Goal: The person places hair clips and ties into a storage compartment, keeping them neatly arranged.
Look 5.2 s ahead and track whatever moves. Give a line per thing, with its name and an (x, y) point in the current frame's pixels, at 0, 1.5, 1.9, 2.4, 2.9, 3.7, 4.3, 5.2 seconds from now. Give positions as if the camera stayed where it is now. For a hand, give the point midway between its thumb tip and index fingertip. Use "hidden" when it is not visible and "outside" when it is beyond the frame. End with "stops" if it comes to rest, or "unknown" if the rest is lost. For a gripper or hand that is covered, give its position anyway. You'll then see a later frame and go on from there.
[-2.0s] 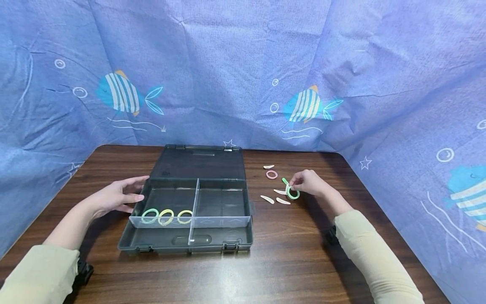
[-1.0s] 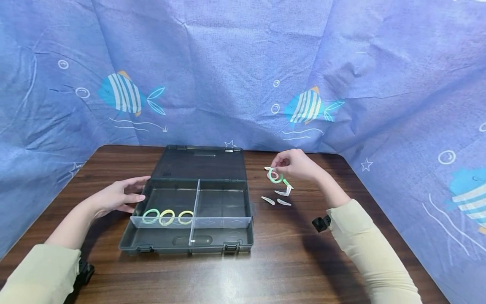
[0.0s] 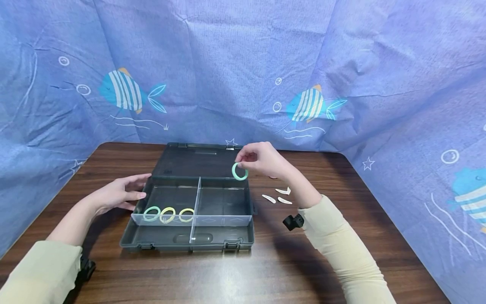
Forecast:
green hair tie: (240, 171) (182, 186) (169, 191) (160, 195) (158, 199) stops
right hand: (238, 164) (176, 181) (162, 186) (154, 190) (151, 194) (158, 185) (170, 178) (216, 181)

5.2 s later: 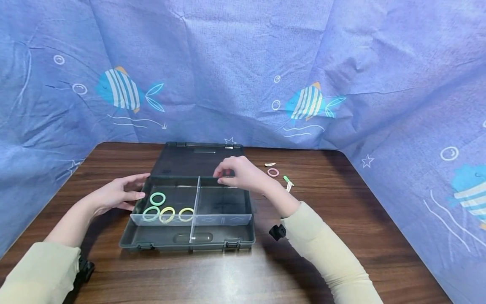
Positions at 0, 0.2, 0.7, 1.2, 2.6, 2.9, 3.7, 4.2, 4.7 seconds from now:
pink hair tie: (273, 172) (273, 172) (273, 172) (273, 172) (272, 173) (273, 174) (270, 171) (265, 168) (256, 163)
right hand: (216, 181) (227, 181) (258, 184) (272, 182) (275, 171) (275, 173) (271, 169) (265, 165) (256, 159)

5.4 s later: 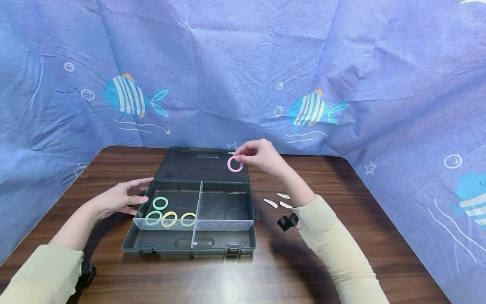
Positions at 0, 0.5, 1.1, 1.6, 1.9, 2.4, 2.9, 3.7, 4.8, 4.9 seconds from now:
pink hair tie: (235, 164) (211, 166) (190, 178) (179, 192) (176, 198) (175, 203) stops
right hand: (235, 158) (210, 160) (186, 172) (174, 187) (171, 193) (171, 199) (168, 201) (175, 197) (209, 199) (214, 199)

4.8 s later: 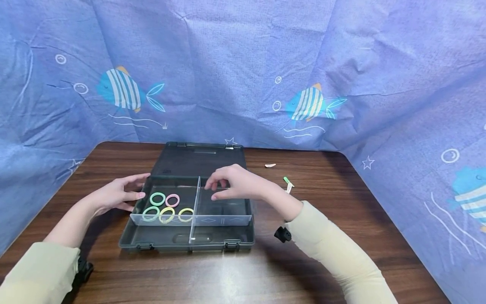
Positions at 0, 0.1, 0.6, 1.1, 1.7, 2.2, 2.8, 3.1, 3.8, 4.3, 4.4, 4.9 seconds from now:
white hair clip: (269, 199) (269, 199) (269, 199) (269, 199) (268, 198) (269, 197) (269, 196) (269, 196) (267, 194) (262, 190) (261, 190) (252, 186)
right hand: (208, 196) (213, 196) (241, 194) (262, 191) (266, 198) (270, 199) (270, 198) (271, 196) (268, 194) (263, 191) (262, 190) (252, 185)

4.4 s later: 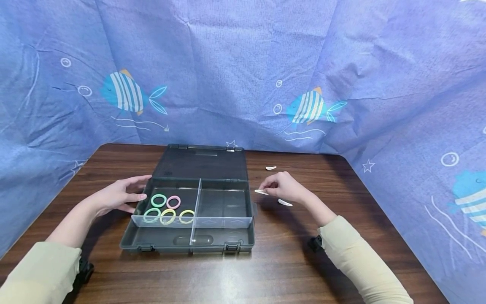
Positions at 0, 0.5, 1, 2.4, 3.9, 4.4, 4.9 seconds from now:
white hair clip: (261, 192) (252, 188) (243, 184) (211, 201) (211, 215) stops
right hand: (263, 192) (253, 187) (243, 184) (212, 201) (212, 211) (224, 205) (241, 199)

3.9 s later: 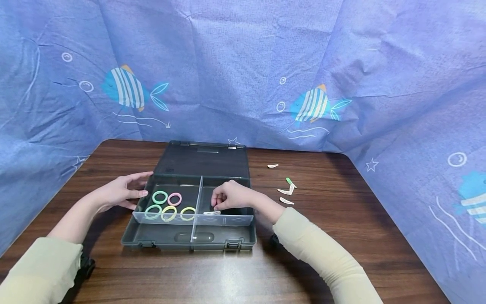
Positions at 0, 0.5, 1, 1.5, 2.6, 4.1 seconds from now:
right hand: (214, 209) (225, 204) (243, 198) (260, 194) (284, 200) (279, 203)

